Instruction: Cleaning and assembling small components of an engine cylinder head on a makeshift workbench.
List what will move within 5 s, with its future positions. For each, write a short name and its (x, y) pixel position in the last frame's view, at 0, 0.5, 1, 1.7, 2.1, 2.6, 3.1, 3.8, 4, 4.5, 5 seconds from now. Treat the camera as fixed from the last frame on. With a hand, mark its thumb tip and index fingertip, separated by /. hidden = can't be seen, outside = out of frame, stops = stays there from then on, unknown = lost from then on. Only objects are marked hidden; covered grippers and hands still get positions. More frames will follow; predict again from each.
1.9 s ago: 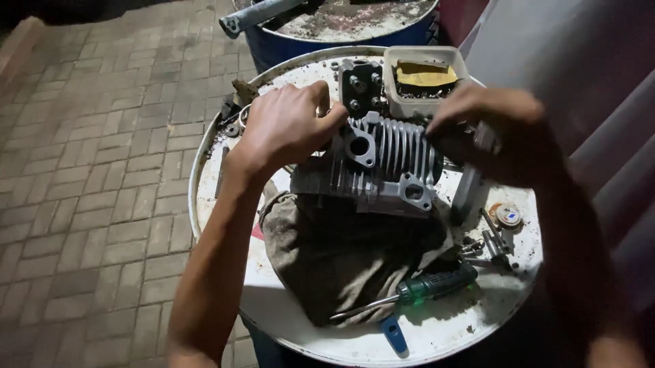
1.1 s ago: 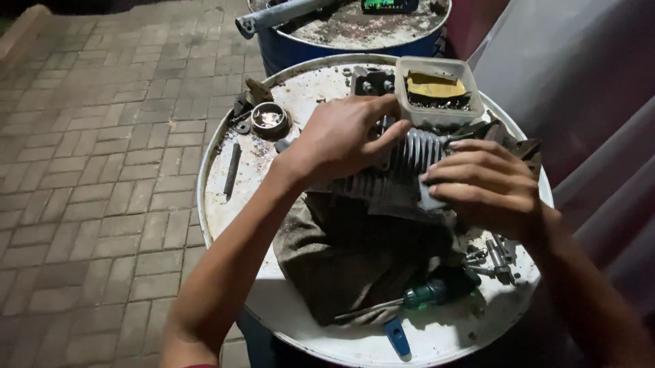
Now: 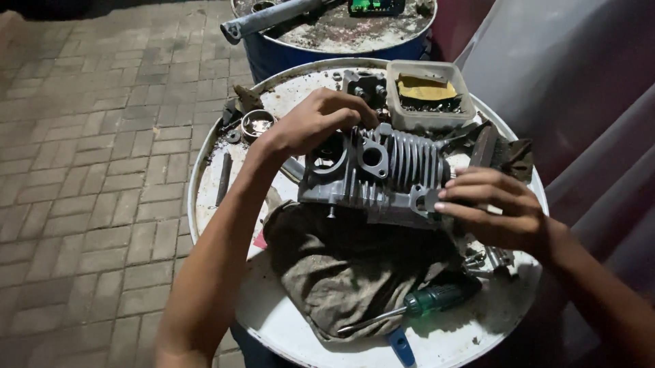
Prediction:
small piece of grey sandpaper: (436, 201) (412, 218) (420, 203) (431, 191) (423, 194) (419, 204) (418, 197) (422, 189) (417, 201) (482, 147) (435, 115)
left hand: (357, 119)/(377, 125) (368, 108)/(381, 127) (368, 109)/(378, 126) (370, 108)/(380, 126) (368, 107)/(379, 126) (368, 105)/(377, 126) (367, 106)/(379, 126) (367, 105)/(379, 126) (368, 105)/(380, 126) (364, 108)/(377, 127) (382, 103)/(392, 103)
right hand: (456, 211)/(437, 212) (432, 243)/(413, 234) (436, 212)/(426, 213) (444, 205)/(432, 201) (432, 203)/(423, 204) (428, 215)/(423, 208) (438, 205)/(424, 202) (444, 196)/(427, 197) (435, 212)/(420, 211) (483, 154)/(483, 156) (443, 123)/(440, 116)

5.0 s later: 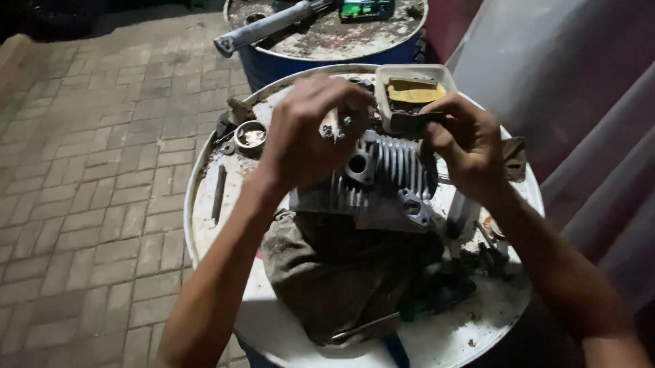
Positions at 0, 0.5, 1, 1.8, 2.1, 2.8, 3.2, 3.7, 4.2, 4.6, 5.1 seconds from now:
small piece of grey sandpaper: (419, 120) (420, 136) (427, 140) (412, 208) (412, 199) (405, 205) (408, 213) (401, 216) (406, 214) (403, 214) (405, 209)
left hand: (364, 111)/(373, 111) (406, 154)/(411, 124) (410, 153)/(408, 149) (354, 119)/(368, 129) (354, 119)/(366, 126) (355, 118)/(358, 137) (355, 120)/(365, 128) stops
right hand: (426, 127)/(424, 121) (410, 149)/(420, 140) (421, 146)/(422, 138) (412, 207)/(427, 207) (412, 198)/(432, 205) (406, 214)/(399, 199) (413, 222)/(409, 208) (429, 229)/(404, 220) (426, 226)/(408, 217) (427, 221)/(405, 214) (421, 224)/(407, 213)

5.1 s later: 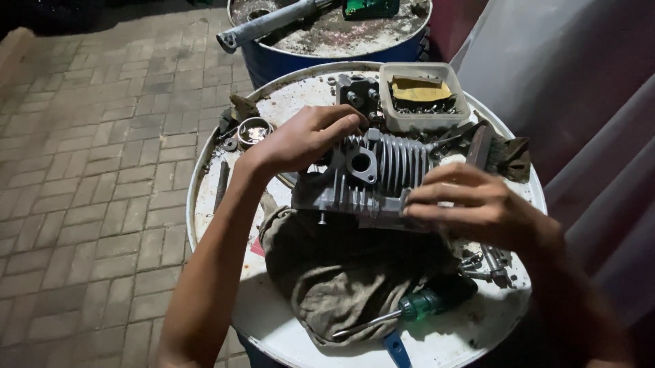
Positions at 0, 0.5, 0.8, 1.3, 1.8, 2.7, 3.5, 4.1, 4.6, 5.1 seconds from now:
small piece of grey sandpaper: (407, 209) (406, 213) (408, 204) (417, 185) (426, 182) (409, 180) (402, 183) (405, 187) (406, 177) (396, 189)
right hand: (423, 224)/(408, 212) (432, 224)/(411, 215) (419, 219)/(408, 209) (426, 207)/(419, 202) (419, 188)/(425, 170) (414, 199)/(407, 191) (416, 203)/(388, 189) (411, 203)/(402, 192) (406, 196)/(398, 183) (402, 209)/(393, 197)

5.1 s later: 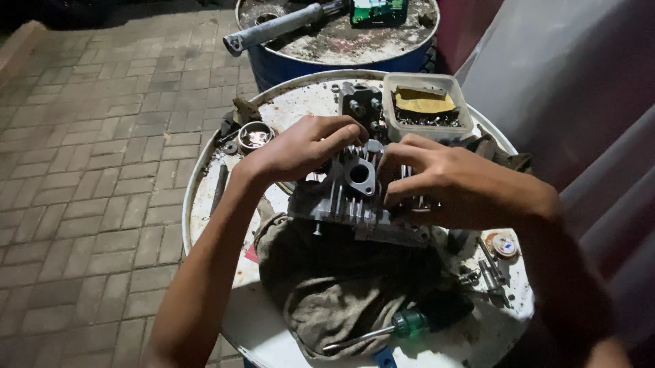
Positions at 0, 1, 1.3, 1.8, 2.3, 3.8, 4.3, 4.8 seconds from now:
small piece of grey sandpaper: (394, 202) (396, 192) (400, 209) (403, 207) (402, 211) (400, 195) (400, 195) (389, 218)
right hand: (399, 223)/(390, 210) (411, 200)/(398, 206) (410, 224)/(395, 216) (415, 213)/(401, 215) (409, 218)/(404, 219) (412, 203)/(394, 202) (403, 206)/(398, 206) (396, 227)/(388, 231)

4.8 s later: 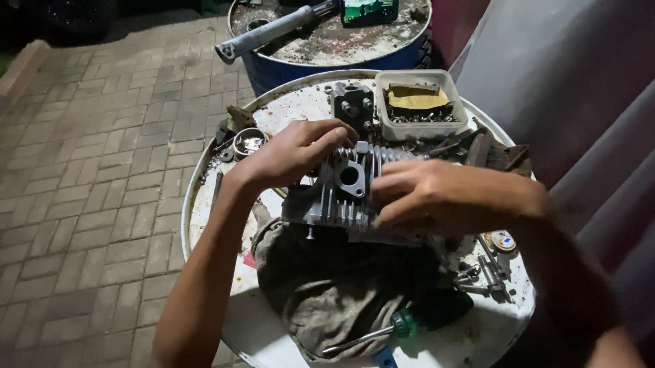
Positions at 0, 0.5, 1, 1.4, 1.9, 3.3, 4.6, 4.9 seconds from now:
small piece of grey sandpaper: (381, 219) (386, 205) (386, 208) (381, 222) (390, 202) (381, 220) stops
right hand: (388, 227)/(380, 231) (395, 215)/(381, 214) (394, 215)/(382, 218) (389, 228)/(380, 230) (403, 208)/(385, 209) (388, 235)/(375, 231) (391, 227)/(387, 221) (391, 230)/(368, 231)

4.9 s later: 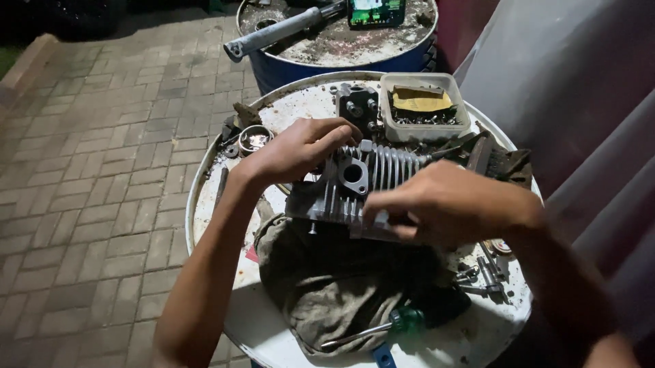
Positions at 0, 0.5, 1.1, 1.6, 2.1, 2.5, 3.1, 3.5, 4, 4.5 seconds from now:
small piece of grey sandpaper: (381, 218) (385, 212) (386, 222) (391, 203) (390, 223) (391, 211) (383, 214) (388, 197) (389, 198) (388, 202)
right hand: (392, 229)/(369, 229) (395, 225)/(381, 217) (395, 234)/(389, 236) (393, 213)/(390, 217) (395, 239)/(378, 231) (391, 225)/(401, 229) (398, 230)/(371, 215) (398, 219)/(373, 199) (396, 217)/(375, 198) (404, 215)/(374, 209)

